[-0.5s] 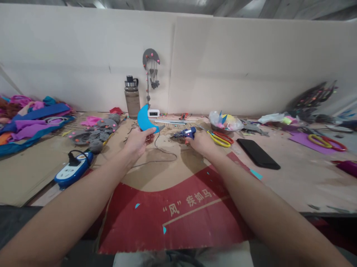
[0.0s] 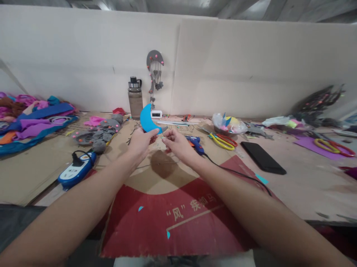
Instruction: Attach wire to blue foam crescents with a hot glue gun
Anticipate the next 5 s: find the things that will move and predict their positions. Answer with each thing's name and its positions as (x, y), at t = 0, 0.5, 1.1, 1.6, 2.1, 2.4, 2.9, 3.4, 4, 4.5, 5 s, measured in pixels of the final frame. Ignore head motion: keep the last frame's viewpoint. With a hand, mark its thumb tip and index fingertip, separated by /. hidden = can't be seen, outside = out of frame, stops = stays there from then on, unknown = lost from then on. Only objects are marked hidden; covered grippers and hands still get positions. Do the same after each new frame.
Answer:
blue foam crescent: (146, 120) (156, 123) (161, 124) (166, 134) (158, 141) (157, 135) (157, 144) (158, 138) (155, 133) (151, 129) (148, 128)
blue hot glue gun: (194, 142) (194, 142) (194, 142) (194, 142) (194, 142) (194, 142) (194, 142) (194, 142) (194, 142) (194, 142) (194, 130)
thin gray wire: (162, 141) (172, 146) (184, 152) (184, 152) (184, 151) (185, 151) hidden hidden (181, 158) (164, 146) (164, 146)
left hand: (161, 129)/(155, 130) (166, 136)/(162, 137) (171, 139)/(167, 136) (172, 145)/(171, 139) (164, 132)/(168, 130) (175, 142)/(175, 136) (169, 132)/(169, 135) (171, 142)/(168, 142) (167, 135)/(163, 137) (163, 130)/(158, 131) (161, 129)/(156, 129)
right hand: (163, 139)/(165, 137) (171, 134)/(168, 136) (174, 132)/(174, 137) (174, 138)/(177, 142) (175, 132)/(178, 135) (178, 130)/(180, 132) (176, 133)/(177, 136) (174, 136)/(175, 137) (172, 136)/(172, 137) (193, 129)/(195, 133) (192, 140)/(192, 139)

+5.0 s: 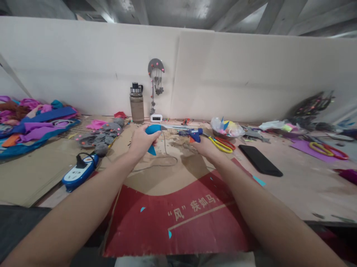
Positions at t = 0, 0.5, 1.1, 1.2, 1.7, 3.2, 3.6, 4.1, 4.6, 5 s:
blue hot glue gun: (194, 133) (187, 127) (183, 132) (183, 132) (184, 130) (187, 127) (184, 131) (191, 126) (187, 128) (192, 128)
right hand: (192, 143)/(192, 142) (184, 140)/(183, 134) (183, 142)/(181, 134) (183, 142)/(180, 133) (184, 141)/(182, 130) (184, 140)/(183, 130) (183, 142)/(180, 132) (186, 138)/(186, 134) (184, 141)/(183, 133) (188, 139)/(187, 139)

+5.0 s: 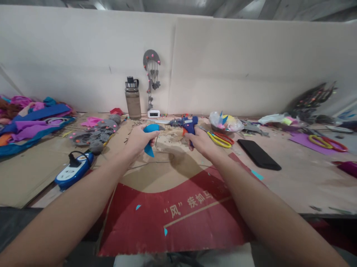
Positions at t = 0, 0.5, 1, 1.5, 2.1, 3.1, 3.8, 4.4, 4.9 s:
blue foam crescent: (148, 130) (151, 132) (151, 133) (156, 137) (159, 138) (160, 127) (155, 124) (156, 122) (160, 124)
blue hot glue gun: (189, 123) (193, 137) (193, 137) hidden hidden hidden hidden hidden hidden
thin gray wire: (156, 145) (160, 141) (164, 137) (177, 150) (181, 150) (179, 155) (178, 152) (178, 154) (181, 153)
left hand: (160, 133)/(155, 132) (165, 134)/(159, 133) (164, 136)/(158, 136) (167, 141)/(162, 141) (170, 143)/(165, 143) (154, 125)/(154, 126) (170, 136)/(167, 136) (169, 135)/(166, 139) (172, 138)/(168, 143)
right hand: (185, 134)/(184, 135) (172, 135)/(171, 128) (169, 140)/(167, 142) (173, 130)/(171, 133) (176, 129)/(176, 132) (177, 134)/(178, 139) (178, 135)/(178, 137) (174, 136)/(175, 139) (176, 134)/(176, 138)

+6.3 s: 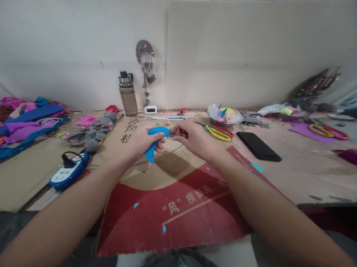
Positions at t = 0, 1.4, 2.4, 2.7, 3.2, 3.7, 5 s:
blue foam crescent: (153, 135) (156, 134) (170, 115) (166, 115) (169, 108) (168, 106) (182, 113)
left hand: (167, 135)/(165, 136) (169, 137)/(166, 140) (166, 129)/(167, 134) (165, 127)/(170, 135) (172, 131)/(167, 133) (168, 129)/(164, 130) (172, 127)/(172, 128)
right hand: (174, 137)/(174, 134) (174, 129)/(177, 135) (175, 131)/(179, 133) (175, 129)/(178, 132) (174, 128)/(174, 130) (173, 129)/(172, 130) (176, 126)/(174, 130)

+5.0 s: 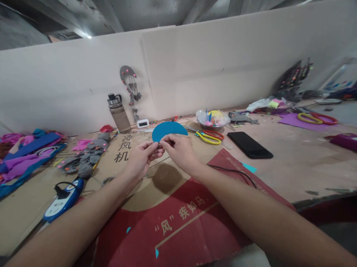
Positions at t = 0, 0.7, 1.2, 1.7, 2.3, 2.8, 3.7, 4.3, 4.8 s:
blue foam crescent: (166, 128) (167, 128) (165, 128) (159, 130) (141, 138) (142, 132) (141, 131) (145, 133) (149, 134)

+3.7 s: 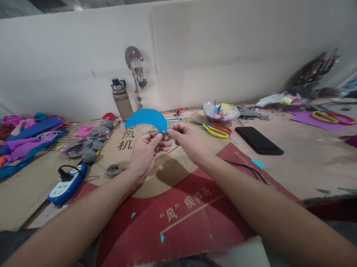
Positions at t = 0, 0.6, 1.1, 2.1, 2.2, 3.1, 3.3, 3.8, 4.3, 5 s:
blue foam crescent: (147, 117) (151, 119) (155, 121) (152, 119) (152, 119) (164, 112) (163, 113) (152, 117) (153, 117) (156, 117)
left hand: (164, 134)/(164, 134) (166, 136)/(164, 138) (166, 138)/(164, 134) (160, 133)/(159, 137) (159, 133)/(159, 136) (160, 143)/(162, 144) (157, 138)/(158, 141) (164, 134)/(165, 137) (164, 133)/(165, 135) (168, 138)/(163, 136)
right hand: (168, 130)/(169, 134) (167, 131)/(169, 135) (170, 131)/(172, 135) (169, 134)/(170, 138) (168, 134)/(170, 139) (175, 126)/(178, 133) (175, 127)/(177, 134) (169, 131)/(169, 137) stops

